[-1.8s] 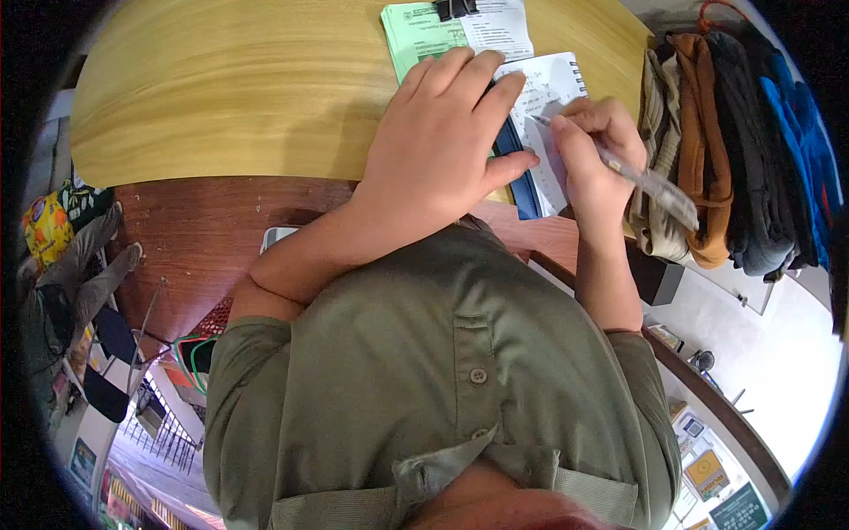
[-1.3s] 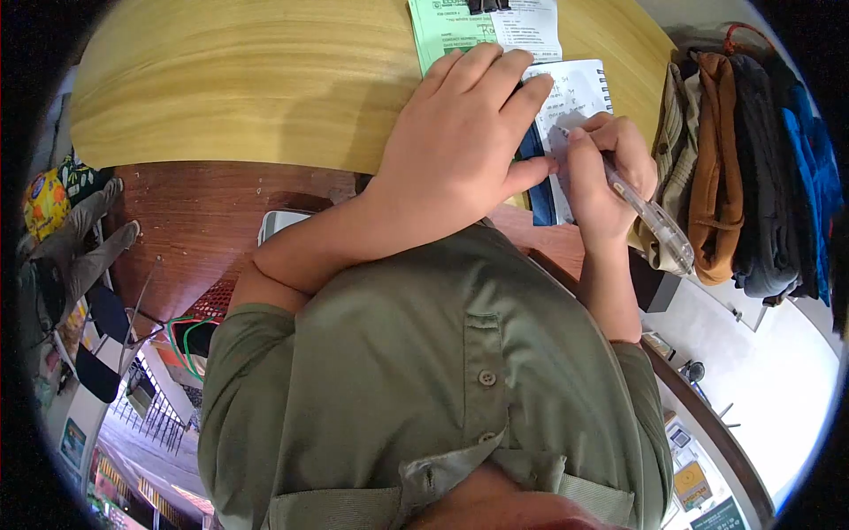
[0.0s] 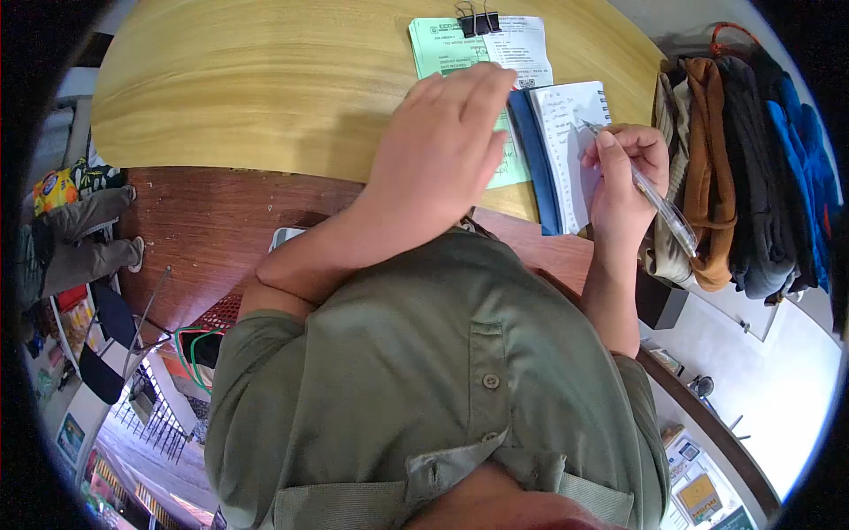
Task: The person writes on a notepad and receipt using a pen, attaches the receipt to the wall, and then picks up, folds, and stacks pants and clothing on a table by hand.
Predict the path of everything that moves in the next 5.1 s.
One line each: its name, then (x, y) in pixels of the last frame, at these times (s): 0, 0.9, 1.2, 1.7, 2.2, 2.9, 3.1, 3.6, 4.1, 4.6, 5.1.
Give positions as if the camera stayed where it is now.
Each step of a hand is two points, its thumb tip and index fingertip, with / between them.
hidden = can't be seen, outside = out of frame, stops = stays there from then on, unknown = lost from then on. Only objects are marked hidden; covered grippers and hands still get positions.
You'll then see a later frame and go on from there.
clear ballpoint pen: (645, 187) (658, 193) (659, 183) (656, 200) (646, 198) (634, 235) (663, 234) (620, 370) (602, 381) (622, 336) (479, 313)
blue-covered spiral notepad: (565, 156) (565, 156) (565, 156) (565, 156) (565, 156) (565, 156) (574, 168) (565, 262) hidden hidden hidden
left hand: (513, 144)/(516, 78) (454, 118)/(494, 38) (550, 192)/(583, 151) (544, 201)/(575, 156) unknown
right hand: (601, 133)/(612, 138) (622, 140)/(631, 146) (622, 144)/(635, 138) (615, 146)/(626, 165) (611, 144)/(621, 163) (635, 179)/(637, 182) (639, 193)/(647, 198) (624, 347)/(638, 347) (609, 362)/(604, 363) (621, 313)/(610, 311) (428, 315)/(427, 315)

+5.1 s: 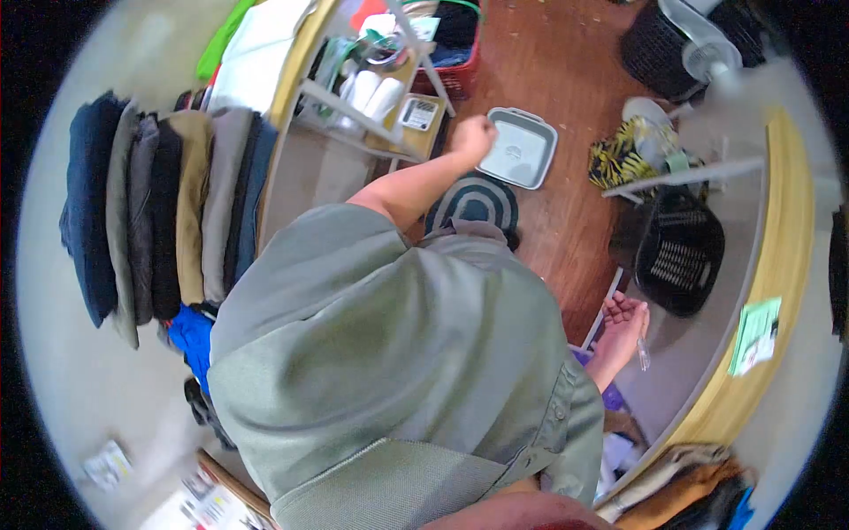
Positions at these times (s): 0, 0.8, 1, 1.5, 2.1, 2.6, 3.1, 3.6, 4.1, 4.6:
clear ballpoint pen: (642, 344) (621, 264) (623, 265) (616, 266) (615, 275) (631, 305) (680, 440) (749, 417) (742, 397) (754, 398)
small white printed card: hidden hidden hidden hidden hidden (423, 62) (714, 388) (770, 366) (755, 365) (754, 359)
left hand: (493, 127)/(491, 126) (353, 81)/(350, 83) (342, 74)/(342, 77) (346, 70)/(340, 70) (347, 66)/(344, 68) (408, 69)/(405, 75) (718, 358)/(713, 359) (745, 347)/(754, 343) (739, 352)/(752, 357) (736, 352)/(747, 360)
right hand: (646, 302)/(632, 299) (603, 232)/(598, 238) (605, 234)/(600, 238) (599, 236)/(595, 239) (596, 243)/(592, 247) (626, 266)/(613, 266) (705, 400)/(706, 420) (768, 384)/(765, 394) (759, 380)/(759, 385) (762, 364)/(760, 373)

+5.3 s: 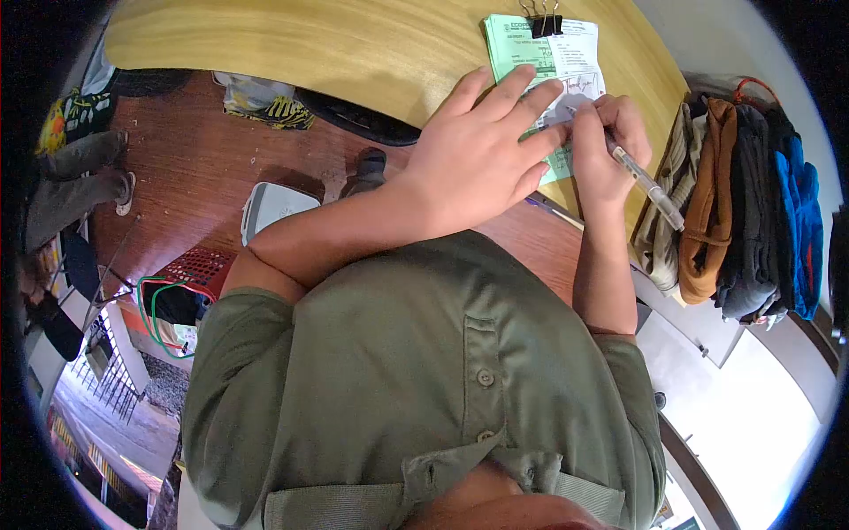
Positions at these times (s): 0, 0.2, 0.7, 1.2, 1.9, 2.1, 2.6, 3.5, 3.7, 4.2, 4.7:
clear ballpoint pen: (627, 164) (627, 162) (644, 153) (636, 165) (622, 173) (623, 171) (642, 173) (623, 149) (627, 146) stops
left hand: (536, 164)/(557, 130) (534, 164)/(558, 133) (531, 166)/(560, 131) (523, 170)/(554, 136) (519, 171)/(550, 135) stops
right hand: (585, 101)/(593, 122) (583, 101)/(594, 124) (603, 96)/(608, 117) (581, 111)/(597, 135) (574, 114)/(585, 135) (577, 113)/(588, 136) (587, 110)/(600, 132) (577, 95)/(589, 116) stops

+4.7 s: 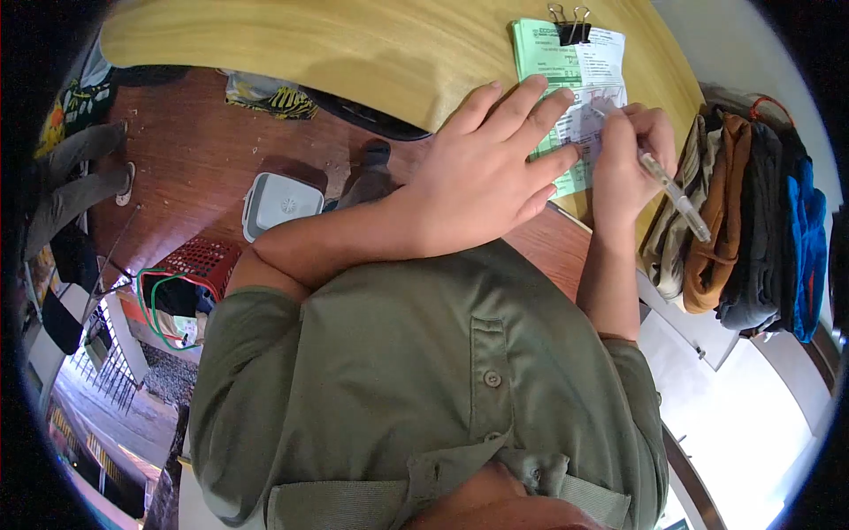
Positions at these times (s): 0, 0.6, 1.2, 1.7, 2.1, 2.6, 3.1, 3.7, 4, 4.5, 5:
clear ballpoint pen: (654, 168) (669, 160) (656, 165) (659, 166) (663, 165) (682, 183) (627, 182) (646, 225) (649, 229) (651, 221) (601, 340)
binder-clipped green forms with receipt: (569, 90) (569, 90) (569, 90) (569, 90) (569, 90) (569, 90) (572, 113) hidden hidden hidden hidden
small white printed card: (590, 113) (594, 116) (588, 118) (590, 117) (591, 118) (593, 119) (590, 139) (647, 156) (652, 159) (647, 158) (609, 306)
right hand: (608, 110)/(621, 130) (622, 105)/(636, 130) (615, 108)/(625, 126) (624, 109)/(631, 130) (628, 109)/(634, 132) (639, 110)/(642, 124) (620, 134)/(634, 129) (661, 177)/(669, 182) (667, 182)/(676, 186) (670, 175)/(670, 177) (612, 315)/(614, 315)

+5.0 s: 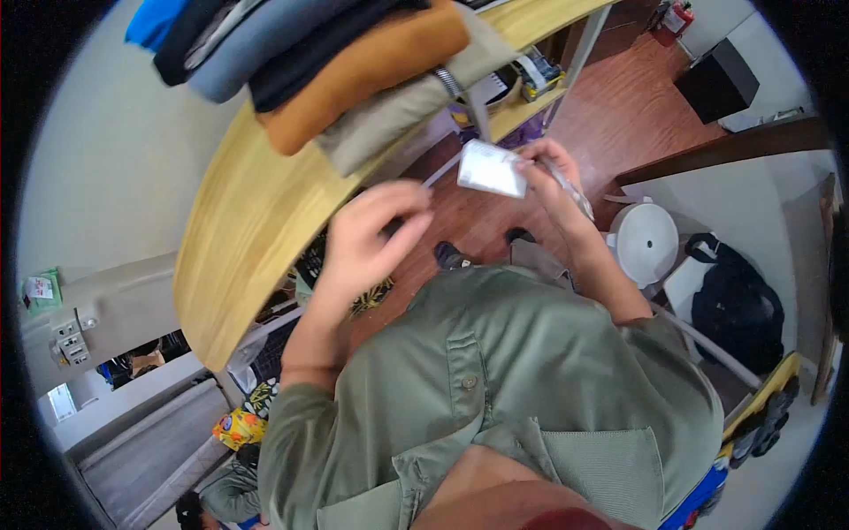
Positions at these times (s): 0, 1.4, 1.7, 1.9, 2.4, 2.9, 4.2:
left hand: (425, 218)/(422, 199) (484, 233)/(471, 217) (496, 229)/(487, 210) (533, 243)/(534, 223) (613, 350)/(623, 336) (620, 502)/(627, 497) outside
right hand: (520, 163)/(523, 157) (496, 65)/(510, 59) (543, 109)/(553, 107) (599, 215)/(607, 216) outside outside outside

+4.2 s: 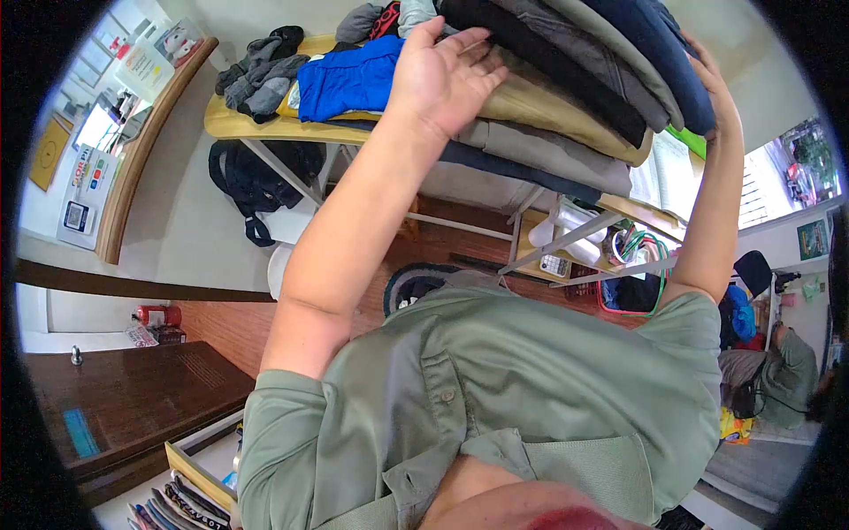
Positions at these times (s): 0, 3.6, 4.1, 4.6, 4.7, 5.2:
stack of folded pants: (577, 86) (156, 423) outside outside outside outside
left hand: (446, 12)/(480, 27) (190, 471)/(169, 443) outside outside outside outside

